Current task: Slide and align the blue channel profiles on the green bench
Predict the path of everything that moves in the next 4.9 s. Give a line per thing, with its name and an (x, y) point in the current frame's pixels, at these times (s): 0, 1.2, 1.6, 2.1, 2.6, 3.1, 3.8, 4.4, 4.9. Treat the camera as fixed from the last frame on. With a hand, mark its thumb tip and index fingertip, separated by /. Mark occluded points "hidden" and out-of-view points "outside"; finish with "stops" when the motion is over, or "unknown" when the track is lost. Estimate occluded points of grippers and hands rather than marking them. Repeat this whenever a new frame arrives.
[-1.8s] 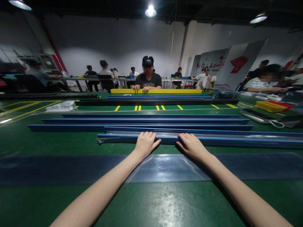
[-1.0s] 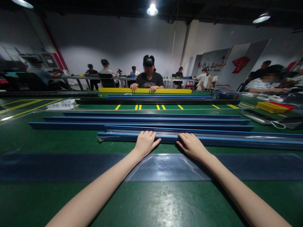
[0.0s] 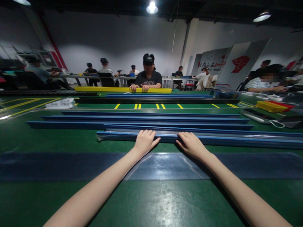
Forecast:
blue channel profile with clear film: (204, 137) (204, 137) (204, 137) (204, 137) (204, 137) (204, 138) (206, 140) (211, 141) (211, 141)
right hand: (177, 141)/(177, 138) (177, 141)/(177, 138) (177, 141)/(177, 138) (177, 141)/(177, 139) (177, 141)/(177, 138) (171, 140)/(172, 138) (171, 140)/(175, 142) (179, 139)/(183, 142) (176, 142)/(178, 142)

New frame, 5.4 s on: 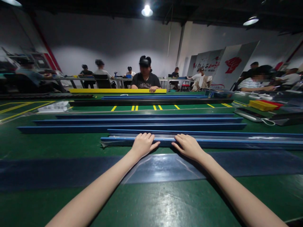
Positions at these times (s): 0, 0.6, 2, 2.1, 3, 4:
blue channel profile with clear film: (205, 141) (206, 140) (192, 141) (192, 141) (188, 141) (189, 140)
left hand: (159, 143)/(152, 141) (158, 140)/(152, 140) (133, 142)/(127, 141) (133, 141)/(127, 141) (133, 141)/(125, 140) (132, 141)/(124, 140)
right hand: (173, 143)/(175, 142) (173, 143)/(176, 143) (161, 143)/(164, 143) (158, 142)/(162, 143) (140, 143)/(146, 143) (144, 141)/(144, 140)

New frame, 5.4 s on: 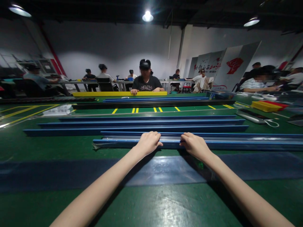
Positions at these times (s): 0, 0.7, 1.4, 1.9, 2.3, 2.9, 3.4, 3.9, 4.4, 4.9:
blue channel profile with clear film: (201, 143) (183, 140) (183, 140) (170, 140) (166, 140) (160, 137) (159, 134) (159, 130) (156, 128) (153, 130)
left hand: (162, 144)/(157, 141) (129, 142)/(125, 141) (160, 143)/(157, 140) (130, 143)/(128, 141) (152, 142)/(148, 140) (140, 128)/(137, 133) (134, 124)/(133, 127) (131, 121)/(130, 124) (130, 119)/(129, 121) (140, 114)/(139, 117)
right hand: (182, 142)/(183, 143) (148, 141)/(150, 141) (181, 139)/(182, 141) (151, 139)/(153, 140) (167, 139)/(168, 139) (178, 136)/(182, 136) (175, 133)/(180, 134) (170, 129)/(174, 130) (166, 127)/(170, 127) (164, 113)/(166, 115)

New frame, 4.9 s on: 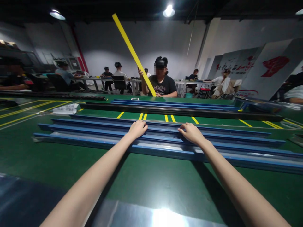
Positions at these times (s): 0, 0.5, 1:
blue channel profile: (156, 128) (158, 127) (165, 123)
left hand: (147, 125)/(145, 128) (150, 122)/(147, 126) (148, 109)/(145, 113)
right hand: (178, 129)/(181, 131) (175, 124)/(179, 130) (187, 111)/(189, 117)

